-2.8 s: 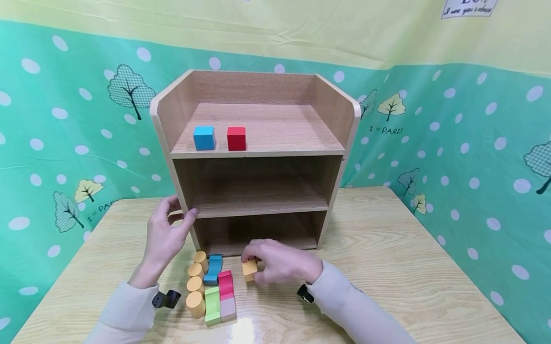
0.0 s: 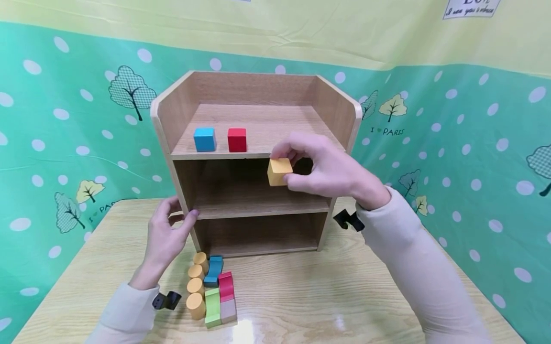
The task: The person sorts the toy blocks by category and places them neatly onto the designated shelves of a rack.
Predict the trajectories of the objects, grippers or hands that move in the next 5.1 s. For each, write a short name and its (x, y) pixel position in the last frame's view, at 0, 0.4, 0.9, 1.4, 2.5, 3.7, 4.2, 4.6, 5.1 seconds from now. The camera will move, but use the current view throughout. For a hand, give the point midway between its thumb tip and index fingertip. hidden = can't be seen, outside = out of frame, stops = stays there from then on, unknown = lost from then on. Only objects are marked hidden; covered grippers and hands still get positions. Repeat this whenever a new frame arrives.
yellow cube block: (279, 172) (279, 150) (275, 141) stops
right hand: (277, 168) (276, 144) (271, 135) (273, 133) (273, 134) (293, 151) (296, 178) (288, 200) (272, 223)

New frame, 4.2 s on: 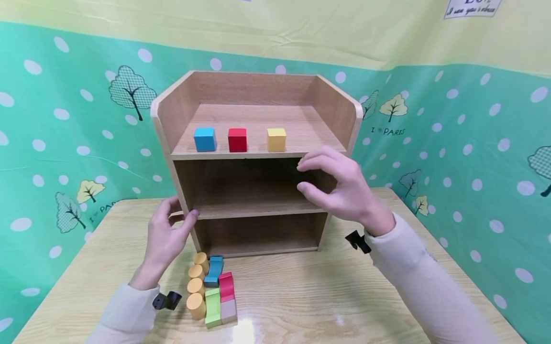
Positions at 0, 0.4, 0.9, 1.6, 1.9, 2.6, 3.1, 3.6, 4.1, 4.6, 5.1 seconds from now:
right hand: (296, 179) (289, 201) (272, 223) (256, 245) (249, 254) (231, 281) (226, 295) (222, 305) (222, 315) stops

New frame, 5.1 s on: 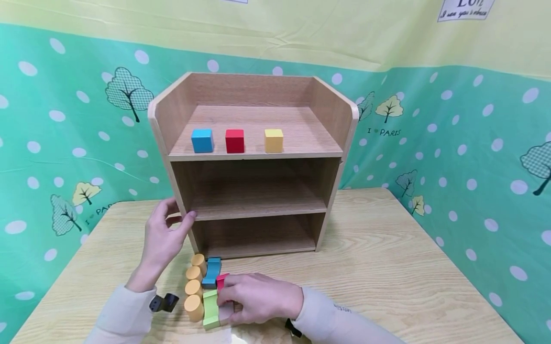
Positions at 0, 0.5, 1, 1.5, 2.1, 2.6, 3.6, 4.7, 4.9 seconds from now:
pale gray cube block: (226, 313) (229, 312) (235, 309) (238, 308) (241, 306) (242, 304) (260, 273) (290, 233) (296, 224)
right hand: (220, 320) (221, 320) (228, 318) (233, 316) (235, 314) (238, 310) (257, 277) (288, 233) (294, 226)

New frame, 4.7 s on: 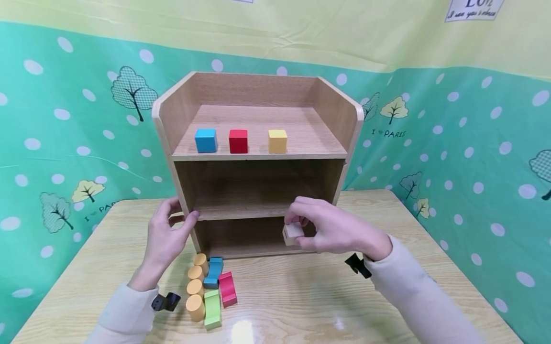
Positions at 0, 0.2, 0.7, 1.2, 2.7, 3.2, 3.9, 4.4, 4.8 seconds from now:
pale gray cube block: (293, 234) (299, 226) (310, 204) (319, 179) (309, 141) stops
right hand: (291, 235) (297, 228) (310, 205) (321, 178) (308, 137) (306, 137) (304, 136) (301, 126) (303, 138)

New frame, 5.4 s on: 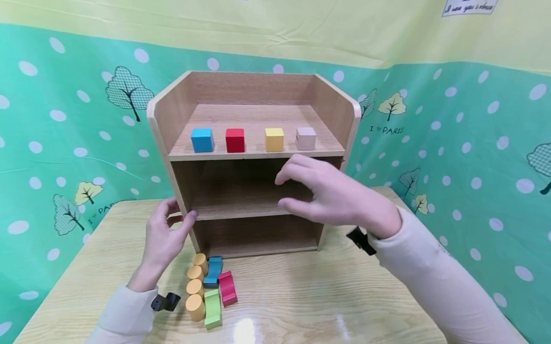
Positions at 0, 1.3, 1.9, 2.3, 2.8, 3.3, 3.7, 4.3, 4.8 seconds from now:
right hand: (275, 196) (235, 261) (228, 273) (225, 279) (223, 288) (223, 289) (221, 292) (229, 289) (232, 291)

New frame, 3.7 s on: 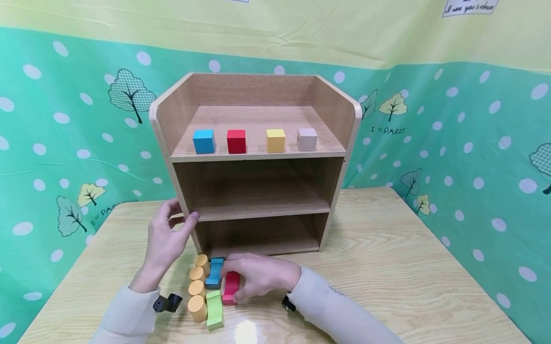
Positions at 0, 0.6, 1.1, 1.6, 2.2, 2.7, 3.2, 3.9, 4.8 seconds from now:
red arch block: (231, 289) (235, 289) (238, 290) (239, 287) (241, 282) (241, 260) (234, 247) (227, 215) (215, 203)
right hand: (223, 293) (231, 290) (233, 292) (235, 292) (235, 287) (234, 266) (228, 251) (219, 221) (207, 206)

